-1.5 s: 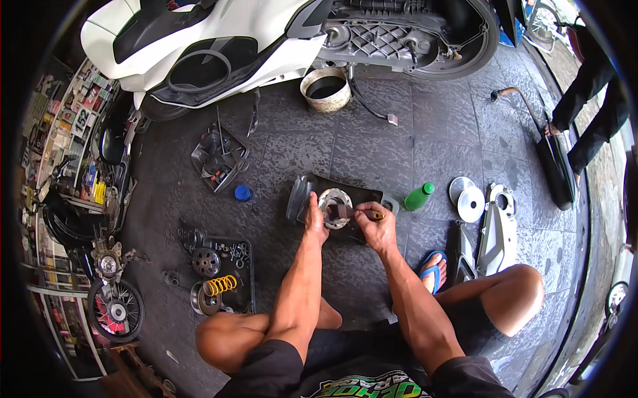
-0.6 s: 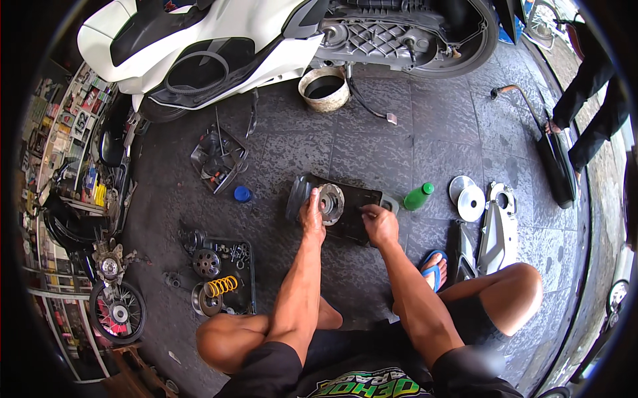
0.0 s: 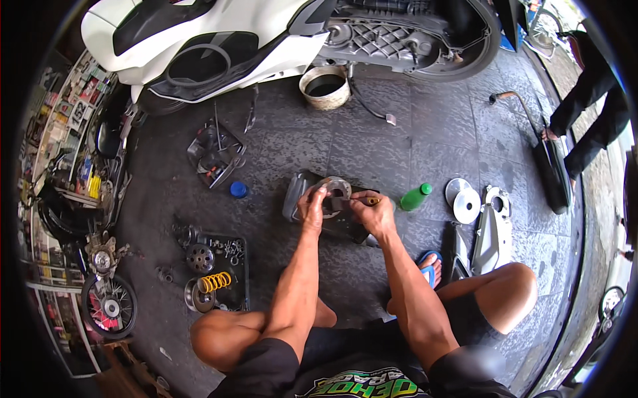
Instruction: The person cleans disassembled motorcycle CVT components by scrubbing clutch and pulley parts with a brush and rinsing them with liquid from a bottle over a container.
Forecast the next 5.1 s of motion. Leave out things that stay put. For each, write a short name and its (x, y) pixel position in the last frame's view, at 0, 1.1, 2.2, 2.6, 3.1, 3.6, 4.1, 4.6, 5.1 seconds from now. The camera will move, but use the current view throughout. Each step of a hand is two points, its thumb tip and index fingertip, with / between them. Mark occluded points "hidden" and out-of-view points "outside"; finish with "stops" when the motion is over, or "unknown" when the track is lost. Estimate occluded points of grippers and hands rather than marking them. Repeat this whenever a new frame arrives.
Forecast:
wooden-handled cleaning brush: (356, 201) (344, 206) (344, 209) (361, 205) (357, 197) (346, 204) (346, 205) (339, 198) (352, 196)
left hand: (324, 189)/(326, 184) (309, 188)/(327, 190) (325, 187)/(319, 204) (323, 182)/(322, 185) (298, 188)/(314, 182) (295, 184)/(321, 183) (310, 181)/(318, 187) (316, 172)/(322, 184) (299, 174)/(321, 174)
right hand: (353, 201)/(353, 198) (344, 206)/(342, 201) (349, 213)/(346, 207) (361, 207)/(363, 206) (359, 195)/(358, 193) (348, 206)/(348, 203) (352, 204)/(351, 200) (343, 214)/(340, 208) (351, 200)/(349, 193)

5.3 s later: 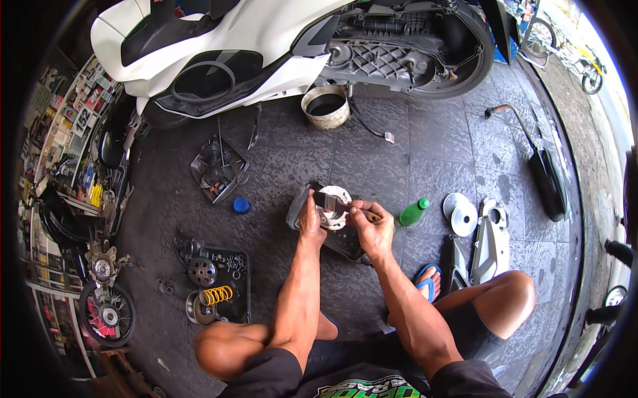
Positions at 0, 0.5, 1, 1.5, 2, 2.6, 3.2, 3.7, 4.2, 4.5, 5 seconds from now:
round metal clutch shoe assembly: (332, 207) (332, 206) (323, 202) (311, 205) (310, 207) (338, 200) (338, 197) (338, 212) (348, 214) (352, 213) (353, 204)
wooden-handled cleaning brush: (352, 209) (366, 201) (363, 212) (380, 228) (374, 224) stops
green plastic bottle: (413, 212) (413, 212) (413, 212) (413, 212) (412, 216) (368, 222) (344, 246) (343, 254) (353, 244) (357, 239) (361, 240)
left hand: (308, 190)/(328, 191) (309, 191)/(323, 188) (299, 191)/(311, 190) (290, 194)/(302, 193) (292, 191)/(299, 193) (317, 189)/(328, 188) (310, 192)/(327, 192) (314, 198)/(331, 190) (333, 195)/(345, 198) (341, 197)/(347, 199) (346, 198)/(349, 191)
right hand: (356, 209)/(354, 205) (370, 199)/(369, 197) (367, 211)/(365, 210) (396, 220)/(389, 229) (410, 205)/(391, 209) (394, 205)/(400, 188) (371, 225)/(379, 195) (380, 245)/(391, 215) (386, 230)/(395, 200) (388, 228)/(401, 193) (388, 224)/(399, 194)

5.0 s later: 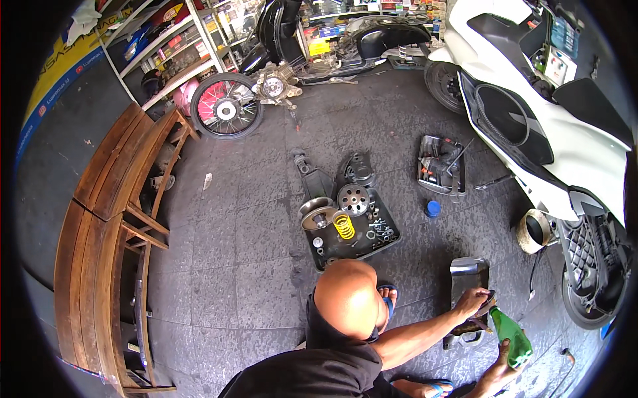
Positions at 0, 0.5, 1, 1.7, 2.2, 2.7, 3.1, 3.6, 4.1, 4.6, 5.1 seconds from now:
green plastic bottle: (511, 336) (508, 343) (510, 341) (520, 336) (525, 339) (520, 338) (515, 340) (510, 346) (513, 343) (519, 342) (524, 348)
left hand: (488, 295)/(491, 294) (489, 303)/(492, 301) (484, 301)/(490, 298) (489, 300)/(485, 301) (485, 282)/(490, 294) (485, 286)/(495, 295) (488, 285)/(498, 300) (490, 279)/(494, 291) (503, 289)/(499, 291) (499, 282)/(499, 289) (497, 280)/(504, 291)
right hand: (510, 341)/(525, 334) (507, 348)/(523, 341) (506, 343)/(521, 343) (519, 339)/(530, 337) (527, 341)/(534, 341) (515, 340)/(530, 339) (509, 341)/(524, 340) (502, 347)/(519, 344) (504, 342)/(520, 343) (514, 343)/(527, 346) (521, 351)/(531, 353)

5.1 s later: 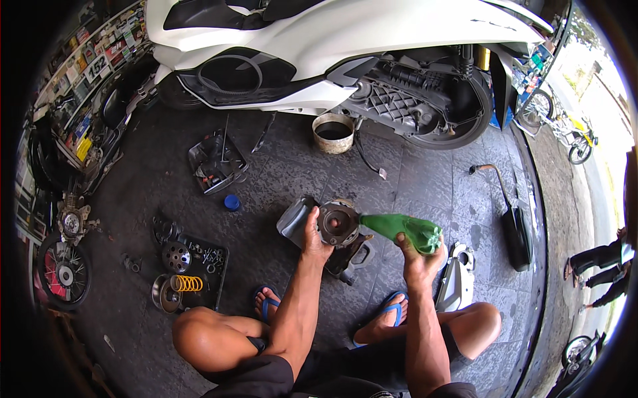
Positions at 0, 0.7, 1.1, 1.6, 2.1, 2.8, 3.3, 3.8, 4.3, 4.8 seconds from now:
green plastic bottle: (403, 230) (406, 227) (399, 231) (404, 230) (397, 241) (404, 229) (399, 236) (399, 235) (410, 234) (401, 250)
left hand: (318, 207)/(338, 205) (320, 213)/(337, 205) (344, 220)/(357, 217) (348, 225)/(363, 227) (343, 226)/(357, 224) (341, 226)/(358, 225) (337, 225)/(350, 222) (327, 221)/(342, 218) (325, 221)/(326, 216) (325, 223)/(316, 215)
right hand: (400, 236)/(417, 225) (420, 228)/(423, 219) (413, 235)/(417, 222) (410, 235)/(422, 222) (398, 250)/(413, 232) (407, 232)/(416, 224) (406, 239)/(414, 226) (407, 239)/(414, 226) (436, 235)/(420, 236) (414, 246)/(404, 244)

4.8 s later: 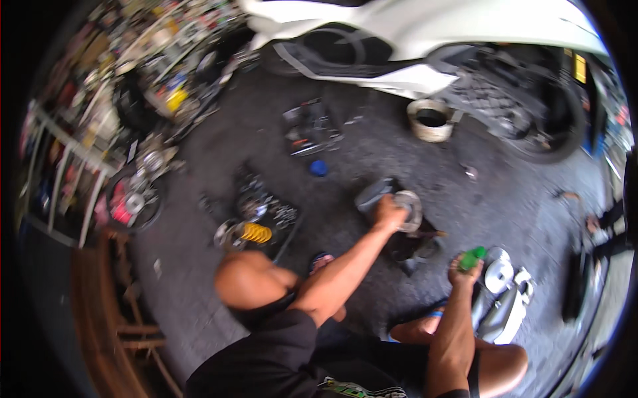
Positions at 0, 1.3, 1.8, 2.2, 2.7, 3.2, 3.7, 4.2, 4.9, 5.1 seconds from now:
round metal clutch shoe assembly: (407, 211) (269, 197) (258, 226) (264, 215) (258, 217) stops
green plastic bottle: (471, 260) (485, 268) (481, 268) (486, 272) (486, 269) (483, 271) (476, 262) stops
yellow coil spring: (255, 233) (255, 233) (255, 233) (255, 233) (261, 261) (260, 248) (256, 236) stops
left hand: (406, 209)/(399, 199) (275, 185)/(274, 189) (257, 216)/(261, 220) (261, 203)/(263, 206) (252, 267)/(243, 273) (257, 257)/(252, 259) (246, 234)/(242, 227) (253, 210)/(249, 201) (366, 193)/(371, 182) (400, 176)/(399, 168)
right hand: (484, 260)/(475, 254) (511, 269)/(503, 263) (507, 268)/(501, 262) (509, 276)/(501, 269) (505, 272)/(498, 266) (503, 274)/(498, 267) (481, 269)/(472, 262) (475, 271)/(464, 257) (493, 261)/(504, 292) (497, 259)/(503, 289)

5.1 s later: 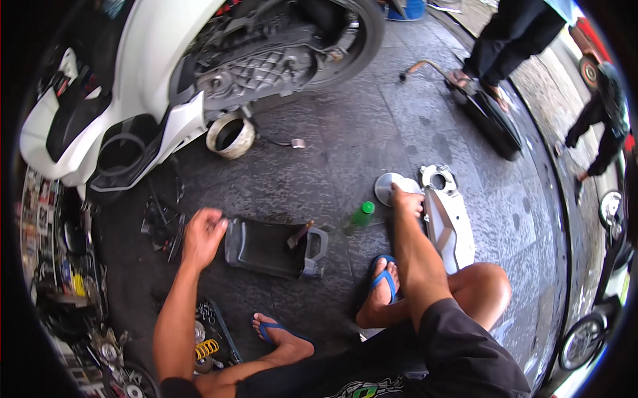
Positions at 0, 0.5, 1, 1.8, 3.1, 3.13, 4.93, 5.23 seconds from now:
wooden-handled cleaning brush: (300, 234) (300, 234) (311, 230) (317, 220) (298, 248) (296, 251) (296, 247) (303, 246)
cut-open gray jerrycan basin: (274, 248) (274, 248) (274, 248) (290, 241) stops
silver pulley face disc: (408, 192) (297, 169) (265, 237) (285, 246) stops
left hand: (230, 221)/(225, 214) (250, 192)/(280, 187) (261, 226)/(264, 226) (277, 230)/(283, 233) (267, 237)/(282, 231) stops
right hand: (400, 183)/(431, 197) (298, 199)/(318, 146) (319, 224)/(326, 207) (320, 223)/(319, 215) (307, 251)/(307, 245) (303, 254)/(303, 249) (300, 244)/(302, 239) (305, 243)/(310, 237)

